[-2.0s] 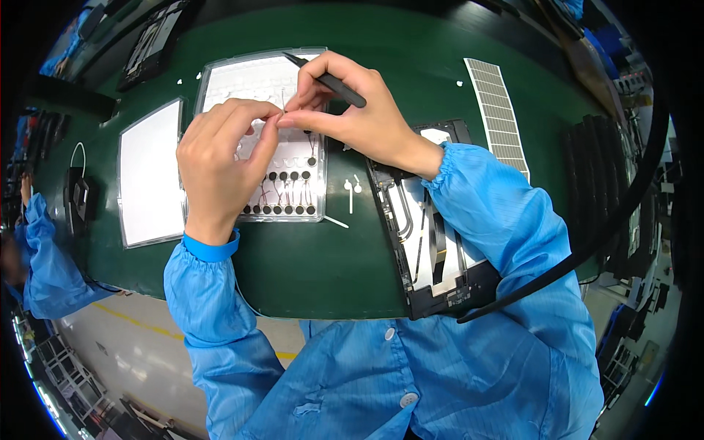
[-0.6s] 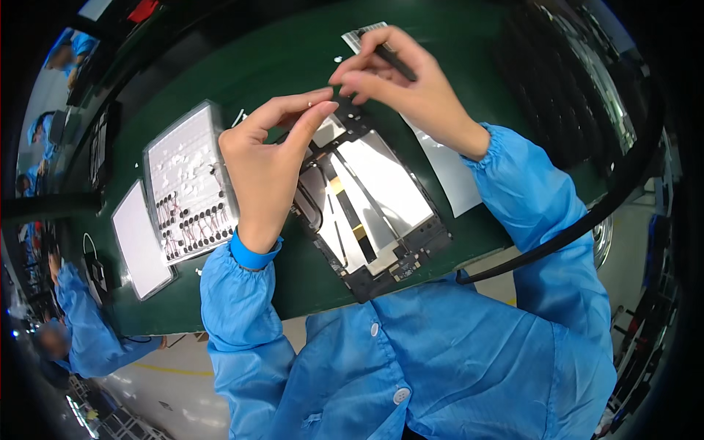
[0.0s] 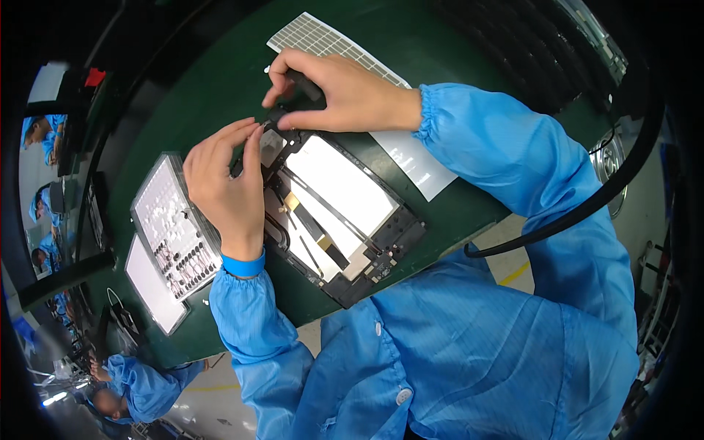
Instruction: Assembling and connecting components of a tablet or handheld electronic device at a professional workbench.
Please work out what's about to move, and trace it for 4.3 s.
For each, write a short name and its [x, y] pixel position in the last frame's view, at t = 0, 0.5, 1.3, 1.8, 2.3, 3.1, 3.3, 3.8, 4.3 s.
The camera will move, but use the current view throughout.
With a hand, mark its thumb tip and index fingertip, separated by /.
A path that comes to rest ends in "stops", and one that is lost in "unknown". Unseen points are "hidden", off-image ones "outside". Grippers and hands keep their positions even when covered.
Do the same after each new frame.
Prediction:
black tweezers: [306, 85] [306, 85] [294, 95] [306, 94] [377, 132] [388, 75] [391, 63] [396, 36] [383, 45]
open tablet chassis: [328, 209] [329, 210] [326, 210] [327, 211] [301, 229] [186, 42] [138, 121] stops
small wired coin motor: [265, 124] [296, 130] [297, 135] [299, 125] hidden hidden hidden hidden hidden
left hand: [255, 133]/[250, 130] [296, 142]/[289, 143] [298, 148]/[288, 147] [297, 143]/[288, 145] [267, 155]/[265, 145] [285, 134]/[257, 113] [289, 160]/[281, 142] [309, 177]/[321, 171] [252, 210]/[250, 242]
right hand: [288, 126]/[281, 90] [293, 120]/[282, 90] [299, 138]/[275, 110] [309, 129]/[286, 105] [366, 162]/[358, 144] outside [221, 31]/[223, 29] [378, 39]/[372, 32] [368, 46]/[364, 36]

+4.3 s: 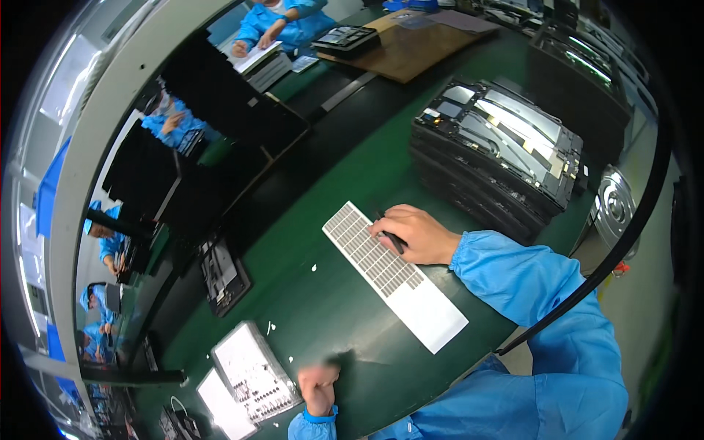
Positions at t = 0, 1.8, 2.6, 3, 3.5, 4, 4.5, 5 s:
black tweezers: [392, 236] [381, 210] hidden hidden [408, 190] hidden hidden hidden
left hand: [315, 367]/[314, 386] [306, 363]/[307, 384] [297, 343]/[301, 369] [323, 347]/[323, 371] [369, 369]/[359, 391] [389, 363]/[378, 385] [412, 354]/[403, 375] [408, 356]/[416, 372]
right hand: [382, 240]/[377, 232] [368, 231]/[368, 200] [358, 204]/[352, 180] [377, 210]/[368, 184] [401, 199]/[388, 179] [209, 185]/[199, 182] [129, 187]/[110, 168] [134, 176]/[115, 152]

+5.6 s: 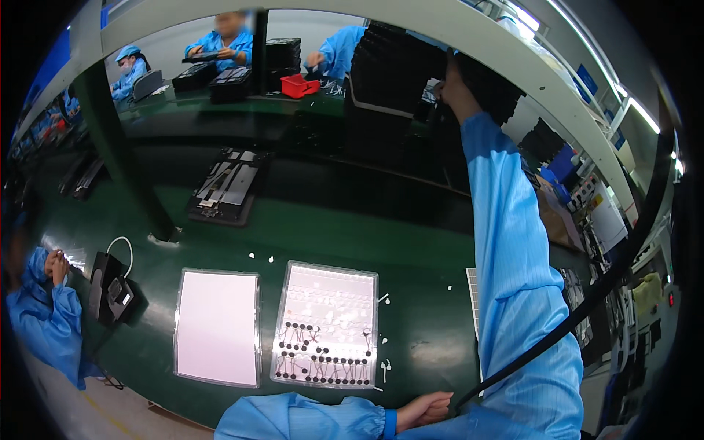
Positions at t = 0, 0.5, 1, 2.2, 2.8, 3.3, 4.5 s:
black tweezers: hidden hidden hidden hidden [501, 288] [489, 308] [495, 310]
open tablet chassis: hidden hidden hidden [420, 316] [413, 342] stops
left hand: [446, 390]/[427, 403] [444, 388]/[426, 403] [446, 392]/[429, 404] outside/[458, 427] outside/[545, 423] outside [459, 348]/[458, 335]
right hand: [442, 58]/[445, 68] [419, 57]/[426, 45] [453, 58]/[447, 66] [424, 252]/[415, 235] [492, 281]/[480, 273] [509, 285]/[485, 295] [489, 311]/[483, 311]

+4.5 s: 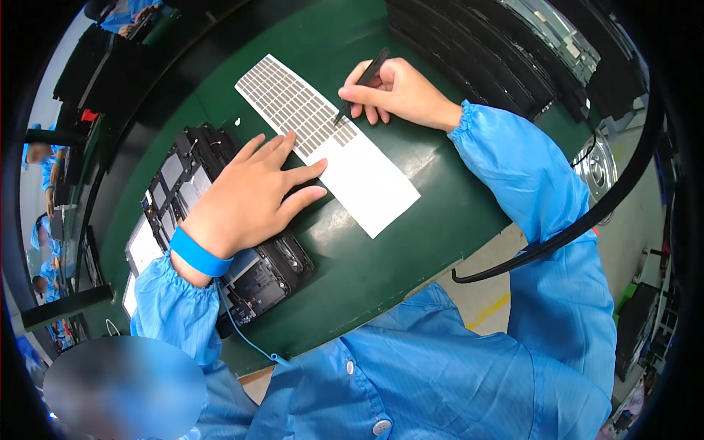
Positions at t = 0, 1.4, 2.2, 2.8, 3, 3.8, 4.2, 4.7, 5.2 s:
black tweezers: [362, 85] [201, 88] [158, 150] [154, 117] [237, 38] [355, 90] [354, 90] [352, 67] [186, 112]
small gray adhesive strip: [338, 124] hidden [169, 196] [174, 197] hidden hidden hidden hidden hidden
small gray adhesive strip: hidden hidden hidden hidden hidden [342, 141] [343, 142] [330, 100] [188, 162]
left hand: [313, 189]/[319, 162] [152, 172]/[179, 168] [152, 210]/[155, 200] [160, 219]/[169, 203] [142, 224]/[150, 200] [320, 204]/[334, 168] [315, 202]/[333, 169] [177, 178]/[180, 161] [180, 185]/[171, 169]
right hand: [344, 94]/[346, 98] [183, 95]/[200, 103] [144, 167]/[168, 167] [138, 145]/[154, 139] [212, 52]/[222, 62] [340, 104]/[344, 106] [342, 98]/[347, 104] [341, 56]/[341, 73] [165, 114]/[188, 125]

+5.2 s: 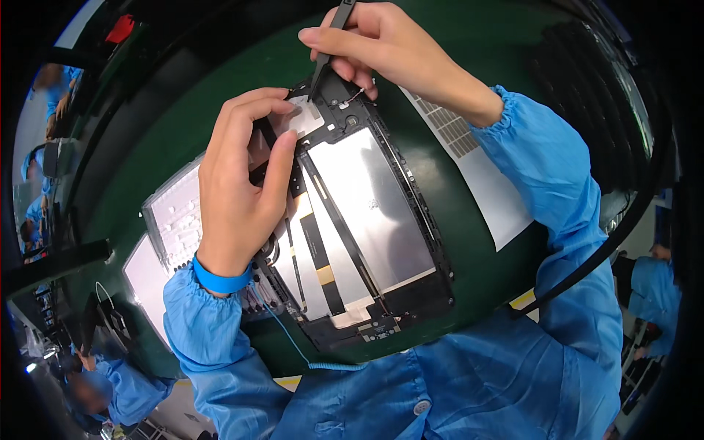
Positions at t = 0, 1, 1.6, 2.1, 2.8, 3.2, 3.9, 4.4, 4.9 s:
black tweezers: [331, 44] [355, 7] [139, 223] [204, 243] [165, 204] [175, 214] [177, 216] [172, 207] [123, 90]
small wired coin motor: hidden hidden [210, 248] [196, 258] [180, 233] [169, 242] [176, 236] [168, 226] [107, 180]
left hand: [289, 134]/[285, 109] [187, 254]/[184, 242] [206, 249]/[195, 247] [201, 257]/[196, 244] [191, 247]/[179, 242] [171, 245]/[156, 238] [180, 237]/[167, 238] [175, 238]/[164, 229] [108, 193]/[103, 175]
right hand: [302, 32]/[321, 61] [323, 33]/[305, 23] [134, 225]/[134, 217] [208, 261]/[194, 262] [161, 237]/[156, 230] [171, 231]/[166, 229] [178, 223]/[170, 225] [169, 204]/[160, 209] [96, 183]/[112, 150]

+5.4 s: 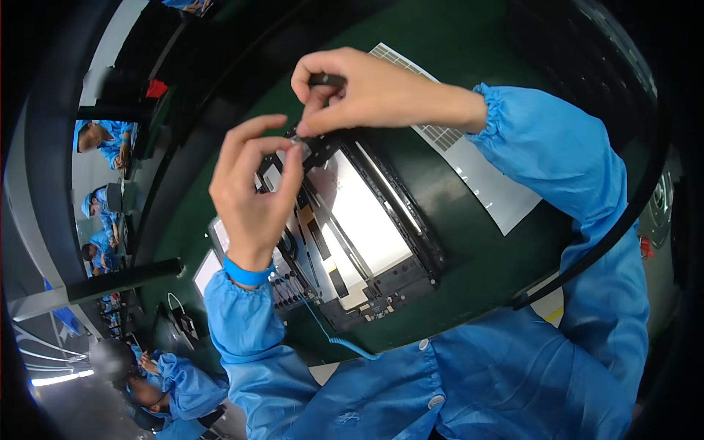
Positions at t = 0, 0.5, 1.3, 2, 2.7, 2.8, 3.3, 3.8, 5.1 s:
black tweezers: [324, 80] [329, 106] [332, 109] [383, 171] [257, 52] [257, 53] [299, 78] [326, 94] [493, 100]
open tablet chassis: [347, 225] [347, 226] [351, 226] [275, 229] [235, 103] [236, 103] [229, 134] stops
open tablet chassis: hidden hidden hidden hidden [284, 184] [283, 185] [318, 158] [338, 212] [368, 200]
black foam separator sheet: hidden hidden hidden hidden [352, 245] [353, 243] [383, 206] [409, 236] hidden
small wired coin motor: [298, 140] [321, 154] [326, 153] hidden hidden hidden hidden hidden hidden
left hand: [297, 149]/[287, 146] [318, 164]/[312, 159] [317, 160]/[307, 155] [308, 266]/[237, 224] [332, 243]/[292, 208] [332, 244]/[294, 210] [360, 273]/[288, 213] [373, 302]/[331, 248] [460, 199]/[476, 161]
right hand: [296, 132]/[306, 105] [321, 149]/[309, 115] [332, 145]/[315, 115] [372, 232]/[377, 183] [252, 52]/[255, 51] [252, 54]/[254, 51] [289, 94]/[296, 83] [310, 115]/[320, 100] [485, 103]/[478, 109]

